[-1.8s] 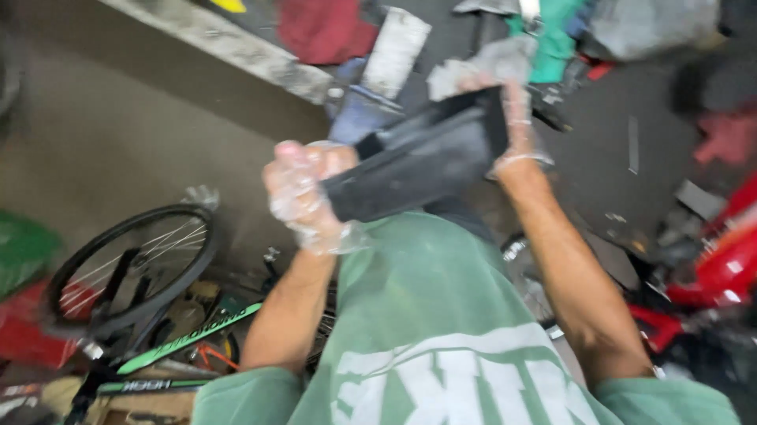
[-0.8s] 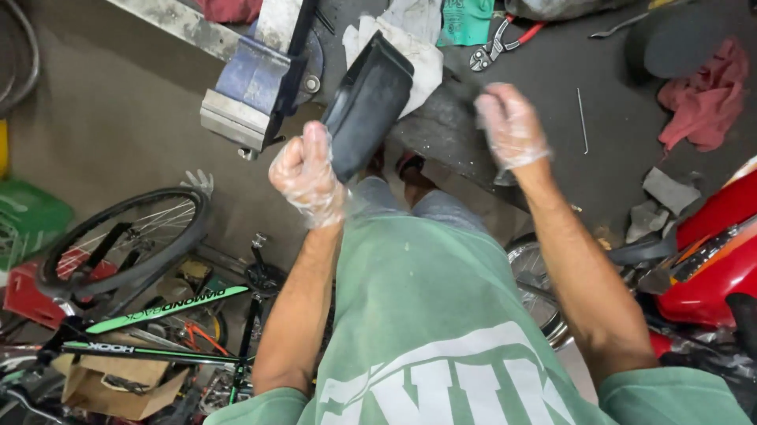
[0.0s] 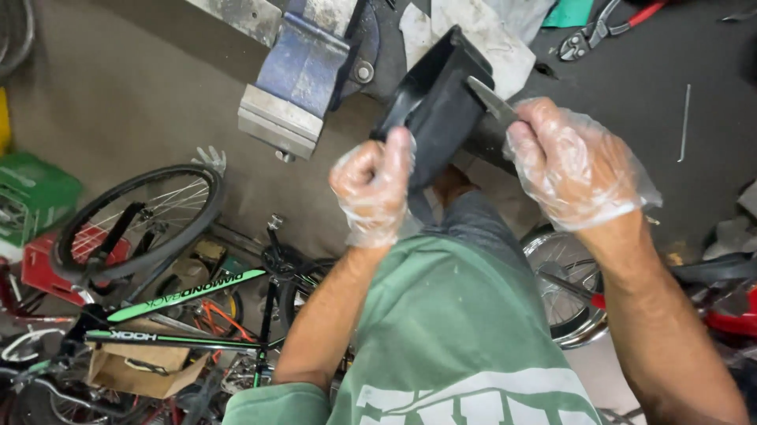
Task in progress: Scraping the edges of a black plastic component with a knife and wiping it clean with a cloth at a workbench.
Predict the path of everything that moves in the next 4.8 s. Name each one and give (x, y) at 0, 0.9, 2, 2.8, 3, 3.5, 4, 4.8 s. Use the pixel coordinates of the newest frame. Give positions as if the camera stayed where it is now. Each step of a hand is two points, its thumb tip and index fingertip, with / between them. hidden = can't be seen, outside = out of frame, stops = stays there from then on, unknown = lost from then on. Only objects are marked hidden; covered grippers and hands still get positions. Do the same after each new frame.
black plastic cover: (438, 106) (431, 98) (428, 91) stops
black-handled knife: (497, 106) (482, 106) (485, 96) (482, 98) (464, 119) (465, 107) (466, 101) (455, 115)
left hand: (396, 129)/(367, 186) (410, 131)/(367, 178) (407, 122)/(359, 172) (404, 120)/(361, 172) (401, 119)/(370, 178) (398, 113)/(351, 162) (397, 109)/(350, 160) (394, 108)/(346, 158)
right hand: (524, 124)/(527, 118) (499, 117)/(517, 138) (502, 110)/(517, 125) (500, 111)/(511, 114) (498, 121)/(503, 104) (490, 128)/(482, 97) (502, 121)/(482, 91) (491, 128)/(480, 98)

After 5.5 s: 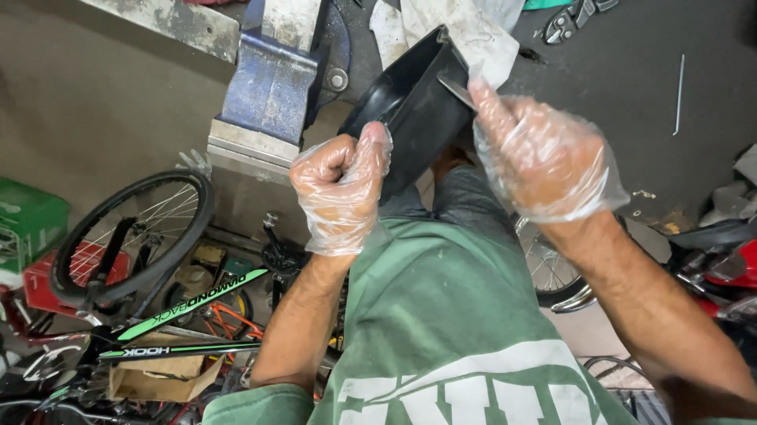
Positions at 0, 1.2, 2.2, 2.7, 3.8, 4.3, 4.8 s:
black-handled knife: (462, 94) (451, 108) (461, 107) (455, 108) (479, 82) (463, 102) (456, 106)
right hand: (499, 112)/(479, 87) (493, 113)/(479, 84) (494, 122)/(475, 99) (489, 131)/(469, 102) (532, 115)/(509, 108) (489, 135)/(489, 114) (480, 135)/(472, 101)

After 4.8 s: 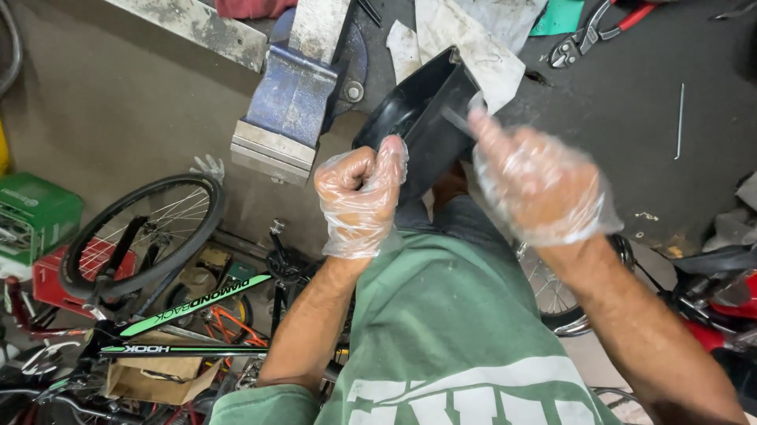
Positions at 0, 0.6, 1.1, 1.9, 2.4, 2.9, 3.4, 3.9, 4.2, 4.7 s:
black plastic cover: (421, 120) (413, 129) (410, 136) (417, 126) (413, 128) (413, 130) (423, 132) (411, 175) (411, 177) (405, 139)
black-handled knife: (461, 123) (535, 99) (527, 103) (480, 115) (490, 106) (464, 127) (569, 60) (530, 52) hidden hidden
stained white cloth: (468, 39) (468, 39) (468, 39) (468, 39) (468, 39) (468, 39) (468, 39) (468, 39) (468, 39) (494, 71)
left hand: (392, 141)/(349, 194) (378, 150)/(333, 198) (360, 157)/(318, 200) (382, 146)/(360, 203) (380, 144)/(359, 202) (378, 144)/(360, 201) (376, 147)/(359, 204) (346, 199)/(307, 263) (350, 194)/(318, 260) (361, 147)/(369, 205)
right hand: (483, 150)/(476, 118) (542, 122)/(544, 83) (537, 127)/(532, 141) (490, 141)/(505, 154) (489, 136)/(504, 150) (462, 158)/(483, 176) (572, 87)/(577, 88) (527, 66)/(547, 39) (483, 81)/(527, 61) (422, 163)/(434, 151)

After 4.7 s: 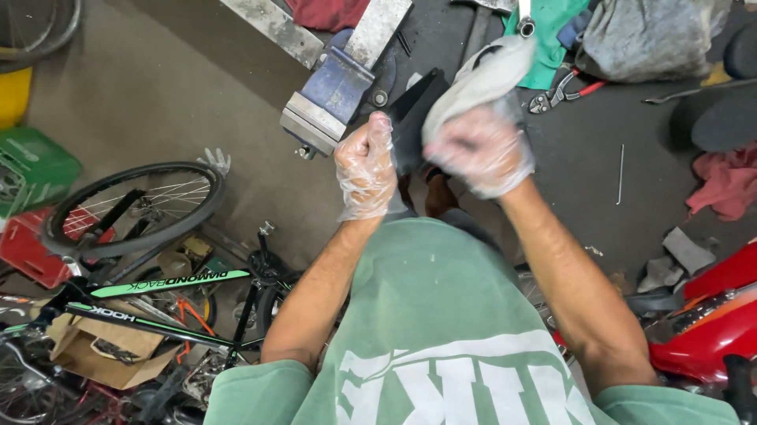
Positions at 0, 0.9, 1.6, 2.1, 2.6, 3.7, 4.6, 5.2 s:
black plastic cover: (410, 116) (402, 151) (398, 198) (391, 215) (381, 203) (378, 106) (368, 105) (372, 117)
stained white cloth: (479, 80) (468, 90) (474, 100) (474, 100) (474, 100) (474, 100) (474, 100) (517, 100)
left hand: (378, 115)/(373, 163) (339, 152)/(353, 185) (291, 166)/(295, 196) (289, 159)/(293, 190) (286, 147)/(292, 177) (325, 113)/(313, 146) (322, 141)/(319, 175) (324, 152)/(324, 184)
right hand: (419, 139)/(429, 132) (502, 90)/(501, 86) (514, 167)/(460, 128) (501, 208)/(447, 166) (492, 270)/(459, 148) (515, 89)/(523, 74) (554, 93)/(573, 69) (601, 68)/(604, 72)

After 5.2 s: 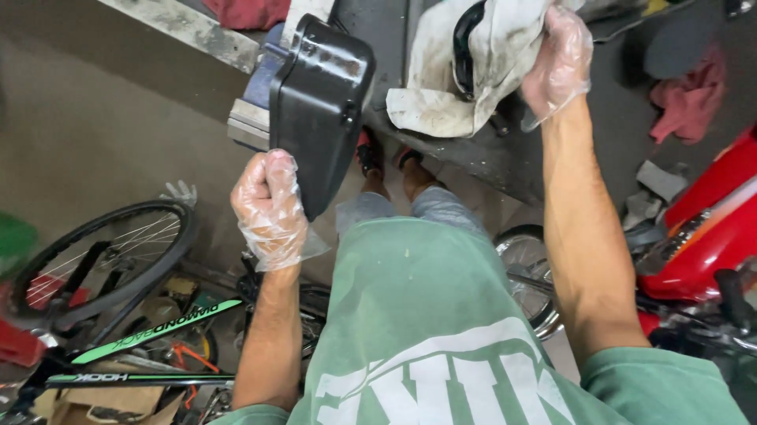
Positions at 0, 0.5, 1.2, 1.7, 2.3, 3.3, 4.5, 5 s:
black plastic cover: (319, 109) (314, 104) (358, 98) (363, 58) (349, 131) (344, 151) (369, 211) (238, 196)
stained white cloth: (467, 65) (434, 94) (451, 87) (393, 66) (387, 46) (343, 69) (371, 139) (280, 159)
left hand: (276, 156)/(286, 190) (275, 152)/(285, 190) (320, 140)/(323, 176) (342, 130)/(334, 173) (322, 147)/(310, 187) (311, 191)/(293, 174) (319, 240)/(345, 244) (203, 241)/(225, 219)
right hand: (543, 15)/(546, 19) (448, 154)/(442, 128) (497, 50)/(500, 57) (388, 152)/(364, 127) (390, 97)/(371, 71) (358, 62)/(353, 71) (400, 188)/(405, 127) (316, 264)/(268, 239)

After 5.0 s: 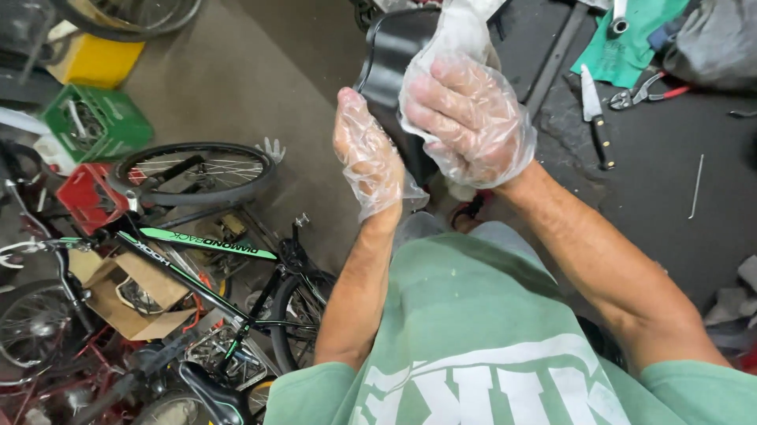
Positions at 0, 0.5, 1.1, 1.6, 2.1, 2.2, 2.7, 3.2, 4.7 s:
black plastic cover: (393, 83) (353, 96) (348, 131) (349, 146) (357, 151) (355, 156) (349, 171) (366, 158) (339, 147)
stained white cloth: (455, 47) (408, 76) (404, 70) (377, 77) (380, 76) (384, 75) (385, 86) (395, 98) (400, 109)
left hand: (351, 104)/(370, 102) (313, 89)/(334, 116) (311, 101)/(310, 137) (327, 125)/(312, 120) (328, 135)/(316, 129) (330, 136)/(323, 134) (324, 140)/(328, 162) (304, 154)/(321, 178) (317, 177)/(267, 161)
right hand: (439, 144)/(413, 107) (417, 115)/(391, 110) (417, 94)/(422, 100) (363, 135)/(346, 106) (364, 117)/(371, 112) (358, 126)/(358, 120) (357, 131)/(353, 130) (403, 115)/(401, 112) (381, 160)/(406, 108)

